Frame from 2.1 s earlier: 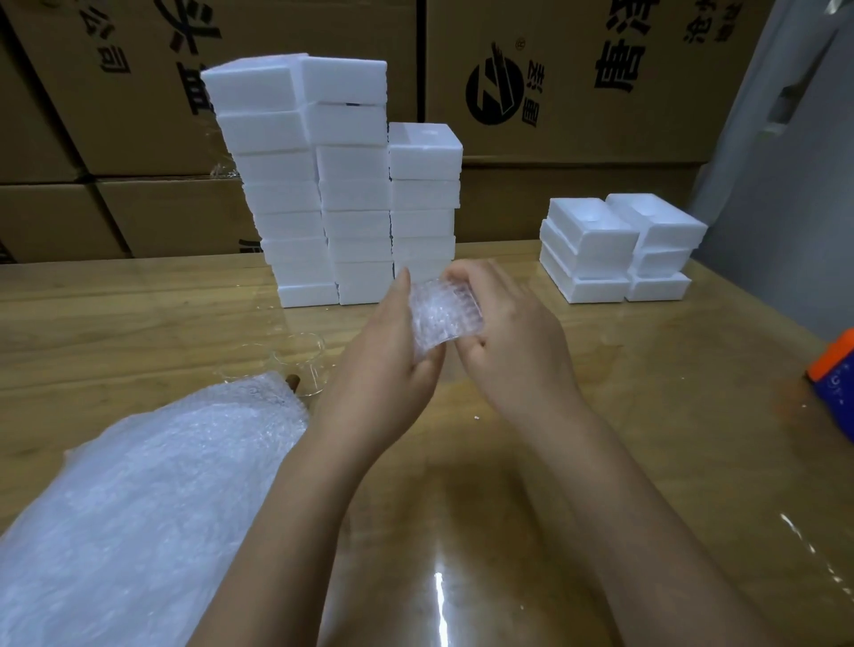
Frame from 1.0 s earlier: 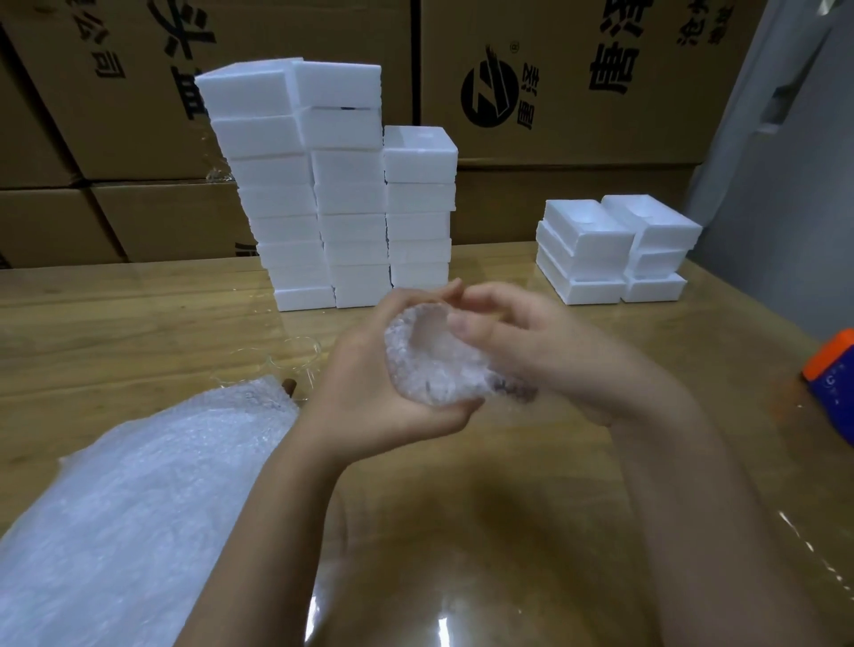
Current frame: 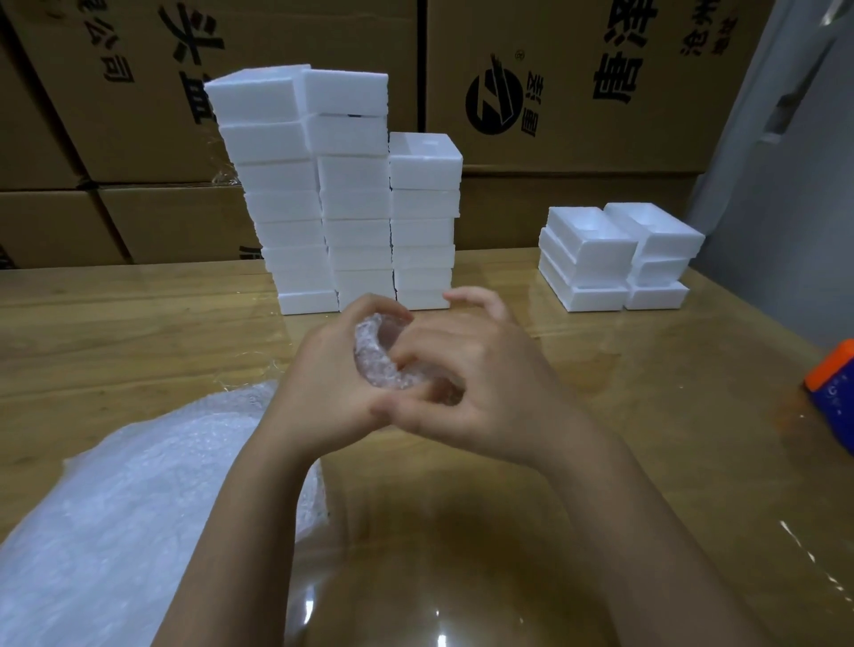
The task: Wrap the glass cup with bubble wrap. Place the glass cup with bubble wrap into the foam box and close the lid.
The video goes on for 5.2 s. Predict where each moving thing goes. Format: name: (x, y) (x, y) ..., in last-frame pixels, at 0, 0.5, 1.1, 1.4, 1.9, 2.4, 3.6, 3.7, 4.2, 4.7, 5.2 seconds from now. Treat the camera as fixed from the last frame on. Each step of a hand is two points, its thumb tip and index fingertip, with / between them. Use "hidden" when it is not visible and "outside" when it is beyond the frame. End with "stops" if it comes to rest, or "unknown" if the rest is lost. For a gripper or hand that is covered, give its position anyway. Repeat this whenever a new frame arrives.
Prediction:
bubble-wrapped glass cup: (387, 352) (397, 357) (387, 335) (370, 329) (326, 318) (368, 391) (443, 430) stops
white foam box tray: (590, 235) (590, 235) (575, 229) (578, 230) (510, 304) (490, 454) (489, 462) stops
left hand: (443, 381)/(422, 316) (442, 383)/(428, 327) (427, 347)/(398, 301) (408, 341)/(384, 298) (359, 321)/(335, 271) (398, 386)/(378, 339) (404, 441)/(417, 420) (403, 441)/(418, 427) (409, 446)/(413, 442) (409, 451)/(416, 433) (413, 423)/(431, 418)
right hand: (367, 388)/(390, 382) (370, 409)/(414, 403) (576, 249)/(572, 244) (575, 252)/(579, 233) (557, 341)/(547, 324) (559, 467)/(543, 441) (478, 414)/(467, 419) (479, 415)/(468, 422) (483, 423)/(483, 417) (438, 434)/(432, 385) (436, 436)/(431, 389)

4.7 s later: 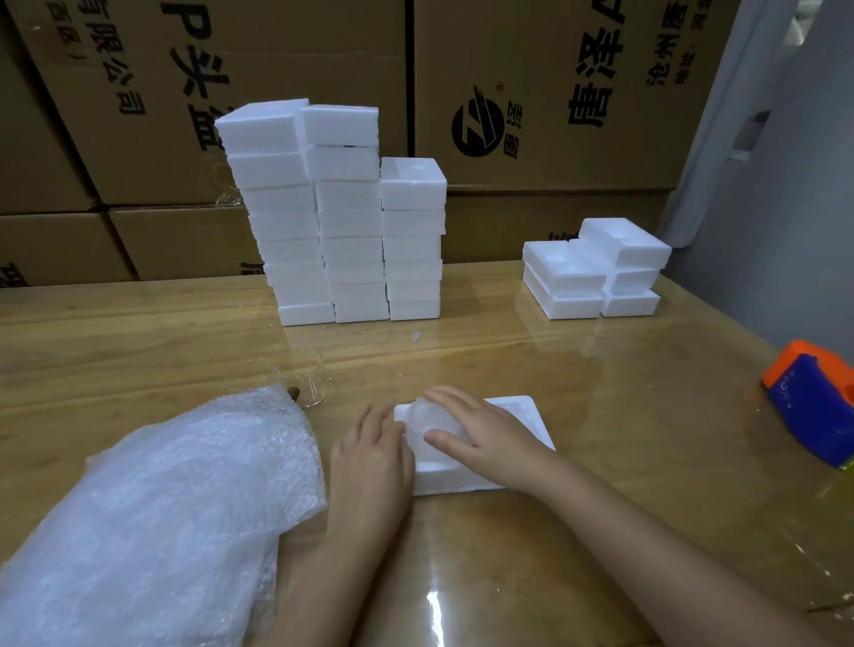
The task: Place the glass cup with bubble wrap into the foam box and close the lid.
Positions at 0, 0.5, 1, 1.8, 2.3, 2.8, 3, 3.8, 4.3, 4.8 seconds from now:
bubble-wrapped glass cup: (432, 426) (432, 428) (440, 435) (443, 439) (439, 440) (437, 443) (440, 434) stops
white foam box lid: (624, 243) (624, 243) (624, 243) (624, 243) (624, 243) (624, 243) (624, 243) (617, 240) (571, 223) (497, 368)
left hand: (400, 446)/(407, 430) (404, 421)/(421, 417) (412, 407)/(420, 382) (422, 420)/(412, 413) (431, 433)/(416, 414) (433, 429)/(417, 412) (410, 383)/(412, 395) (410, 399)/(426, 404) (403, 401)/(425, 405) (377, 399)/(409, 398)
right hand: (425, 428)/(421, 386) (423, 431)/(419, 389) (433, 402)/(424, 370) (429, 430)/(445, 425) (433, 434)/(455, 429) (418, 424)/(448, 418) (444, 350)/(460, 365) (617, 266)/(624, 227) (598, 255)/(605, 212) (546, 314)/(539, 342)

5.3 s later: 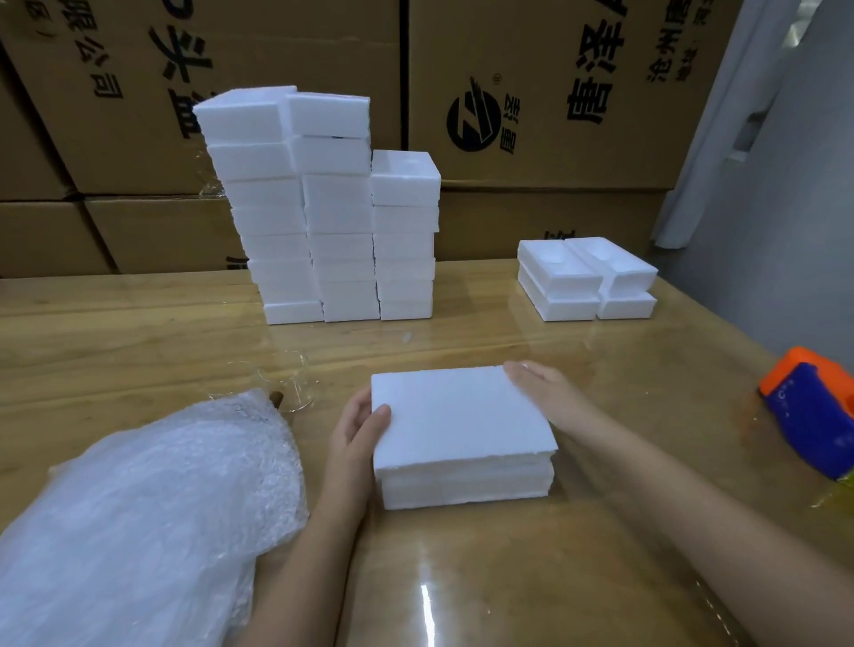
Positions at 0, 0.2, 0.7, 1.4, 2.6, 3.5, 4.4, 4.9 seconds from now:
white foam box tray: (466, 483) (466, 483) (466, 483) (467, 485) (506, 337) (456, 301) stops
white foam box lid: (460, 418) (464, 415) (466, 424) (469, 425) (510, 289) (456, 264) stops
left hand: (391, 413)/(393, 386) (389, 404)/(384, 378) (389, 403)/(386, 375) (393, 407)/(402, 430) (429, 422)/(433, 415) (440, 420)/(437, 413) (445, 422)/(442, 416) (437, 422)/(440, 423)
right hand: (499, 361)/(501, 387) (502, 360)/(500, 388) (506, 371)/(515, 395) (502, 374)/(500, 404) (533, 302)/(534, 316) (465, 265)/(474, 270) (466, 267)/(456, 263) (466, 265)/(462, 269)

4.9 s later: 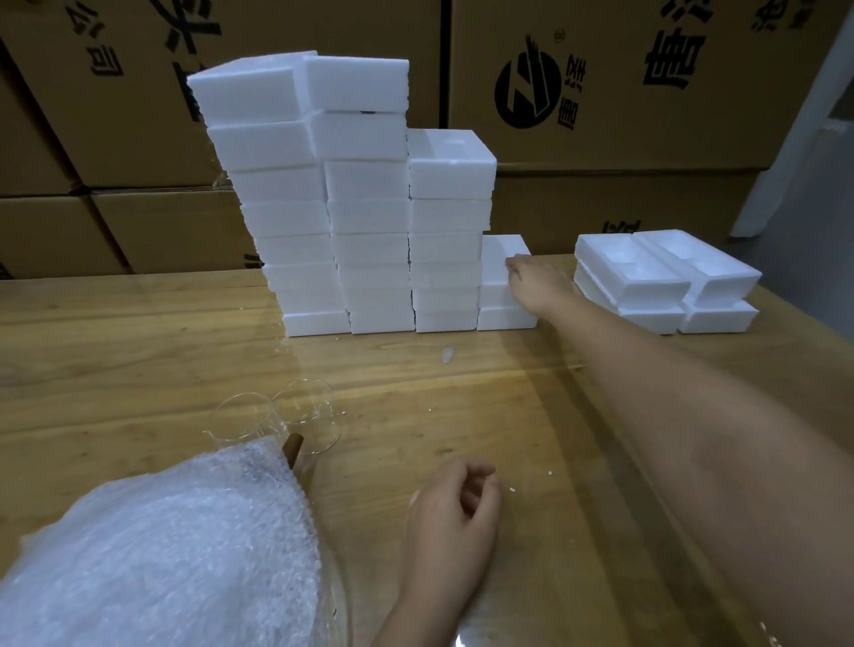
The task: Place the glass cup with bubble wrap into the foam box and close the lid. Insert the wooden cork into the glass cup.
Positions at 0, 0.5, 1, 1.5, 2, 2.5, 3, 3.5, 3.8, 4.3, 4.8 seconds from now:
glass cup with wooden handle: (306, 419) (306, 419) (306, 419) (309, 423) (308, 415) (412, 404) (392, 402) (495, 427) (470, 470) (454, 454) (460, 453)
glass cup with wooden handle: (246, 420) (246, 420) hidden hidden hidden hidden hidden (349, 432) (356, 449) stops
left hand: (495, 479)/(500, 484) (470, 465)/(483, 495) (451, 467)/(471, 501) (290, 455)/(255, 431) (305, 434)/(259, 433) (315, 422)/(312, 437) (333, 433)/(336, 440) (363, 428)/(334, 418) (457, 462)/(463, 454) (424, 458)/(441, 426) (428, 463)/(449, 447)
right hand: (519, 266)/(512, 271) (512, 369)/(488, 364) (483, 489)/(458, 498) (482, 505)/(460, 520) (481, 502)/(456, 519) (469, 490)/(450, 470) (414, 421)/(423, 398) (522, 443)/(504, 426) (508, 475)/(506, 457) (494, 471)/(488, 513) (499, 464)/(498, 525)

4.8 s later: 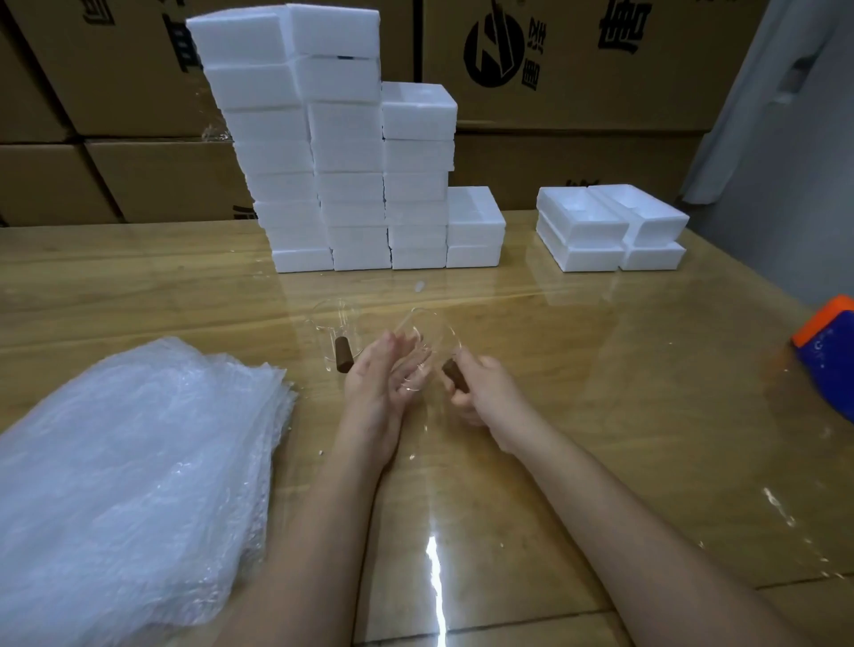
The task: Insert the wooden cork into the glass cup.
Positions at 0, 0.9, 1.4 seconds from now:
glass cup with wooden handle: (424, 350) (408, 363) (401, 363)
left hand: (394, 335)/(413, 335) (374, 335)/(402, 333) (374, 332)/(393, 344)
right hand: (453, 349)/(449, 387) (431, 371)/(428, 395) (433, 368)/(423, 333)

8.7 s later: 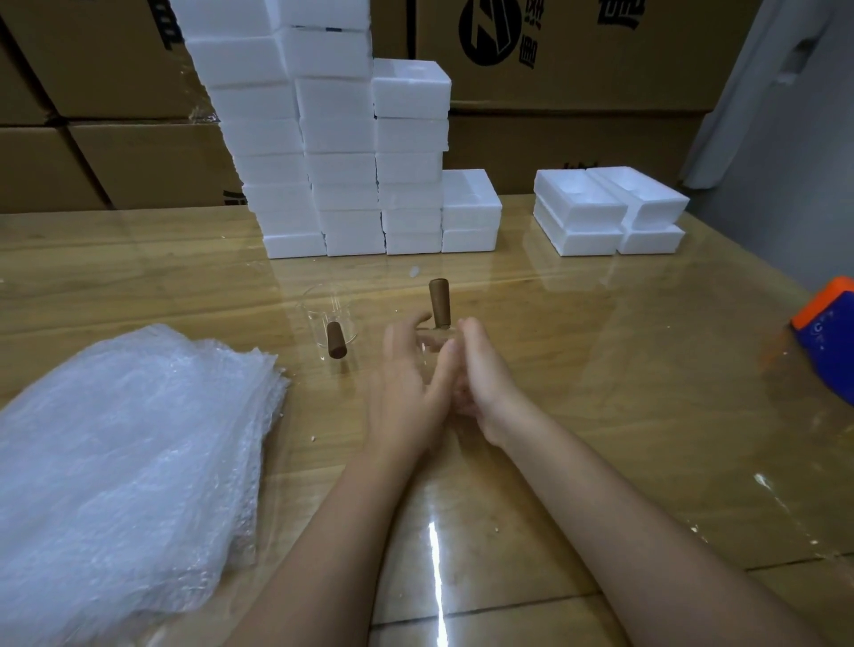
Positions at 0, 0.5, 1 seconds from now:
right hand: (459, 323)/(415, 351) (417, 347)/(428, 305) (471, 318)/(471, 334)

